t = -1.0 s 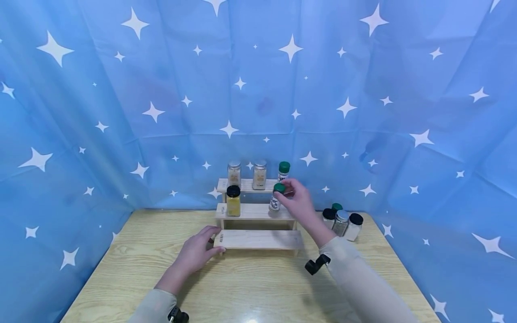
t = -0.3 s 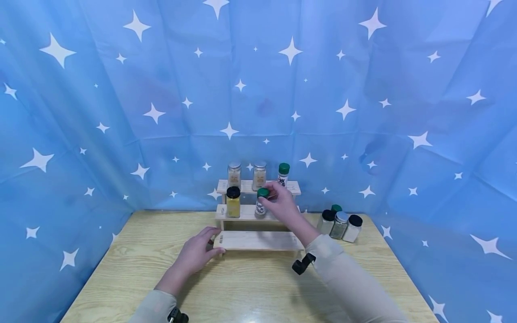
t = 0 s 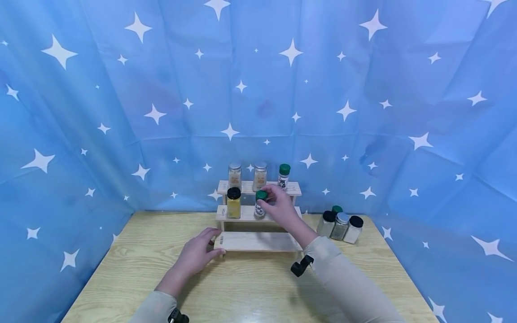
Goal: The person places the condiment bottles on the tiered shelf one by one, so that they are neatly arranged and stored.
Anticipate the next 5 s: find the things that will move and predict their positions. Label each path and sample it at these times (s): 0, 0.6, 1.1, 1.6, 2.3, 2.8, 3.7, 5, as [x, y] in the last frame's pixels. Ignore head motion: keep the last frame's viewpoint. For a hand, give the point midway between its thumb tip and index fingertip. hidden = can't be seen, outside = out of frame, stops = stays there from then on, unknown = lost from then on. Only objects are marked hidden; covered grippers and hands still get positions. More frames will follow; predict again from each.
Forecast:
black-capped jar of pale greenish powder: [326, 223] [326, 223] [326, 223] [326, 223] [326, 223] [325, 224] [323, 216] [288, 203]
right hand: [265, 197] [266, 196] [273, 198] [308, 206] [333, 211] [330, 215] [328, 207] [293, 194]

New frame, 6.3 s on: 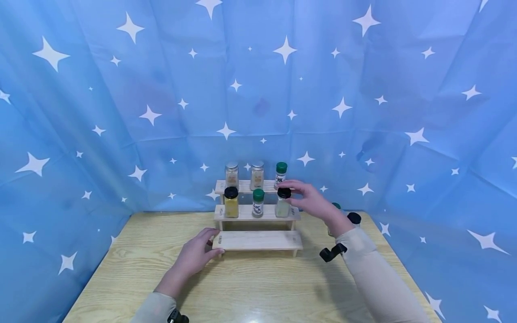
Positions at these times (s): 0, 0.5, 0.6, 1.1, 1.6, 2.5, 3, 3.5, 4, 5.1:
silver-capped jar of green herbs: [335, 229] [335, 229] [335, 229] [335, 229] [338, 224] [332, 219] [324, 221] [303, 228] [276, 229] [237, 232]
right hand: [289, 194] [310, 197] [316, 197] [342, 204] [343, 214] [340, 211] [331, 211] [308, 217] [280, 220] [239, 226]

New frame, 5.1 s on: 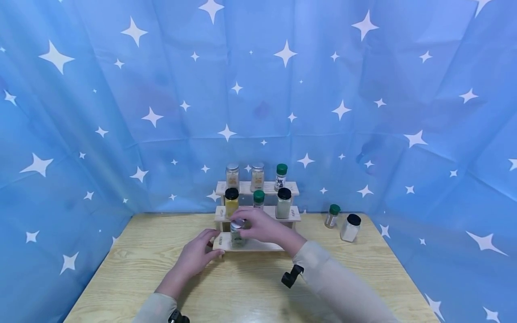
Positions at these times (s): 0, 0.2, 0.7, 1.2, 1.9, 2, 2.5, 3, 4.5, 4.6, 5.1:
black-capped jar of white powder: [351, 228] [351, 228] [351, 228] [351, 228] [351, 228] [351, 228] [351, 228] [348, 227] [327, 230] [323, 229] [302, 233]
right hand: [239, 226] [236, 227] [232, 226] [233, 225] [277, 224] [290, 221] [350, 213] [360, 215] [335, 219] [331, 220] [309, 224]

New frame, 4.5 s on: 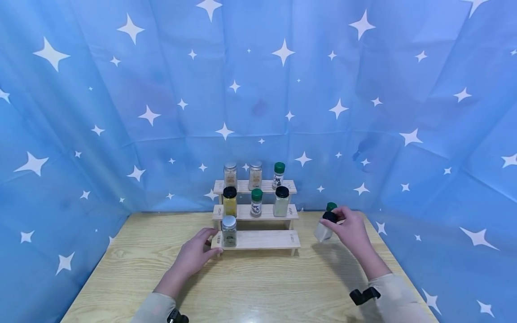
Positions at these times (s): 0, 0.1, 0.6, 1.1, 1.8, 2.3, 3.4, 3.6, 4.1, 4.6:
black-capped jar of white powder: [326, 227] [322, 227] [302, 230] [279, 230] [260, 230] stops
right hand: [332, 217] [328, 218] [307, 222] [284, 223] [264, 222] [259, 222] [265, 223] [277, 226] [323, 217] [339, 207]

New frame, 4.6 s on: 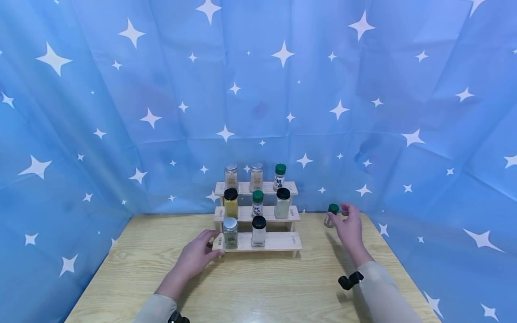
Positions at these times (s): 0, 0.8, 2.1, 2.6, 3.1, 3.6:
small green-capped shaker bottle: [330, 215] [330, 215] [300, 224] [285, 231] stops
right hand: [341, 209] [337, 208] [306, 215] [290, 223] stops

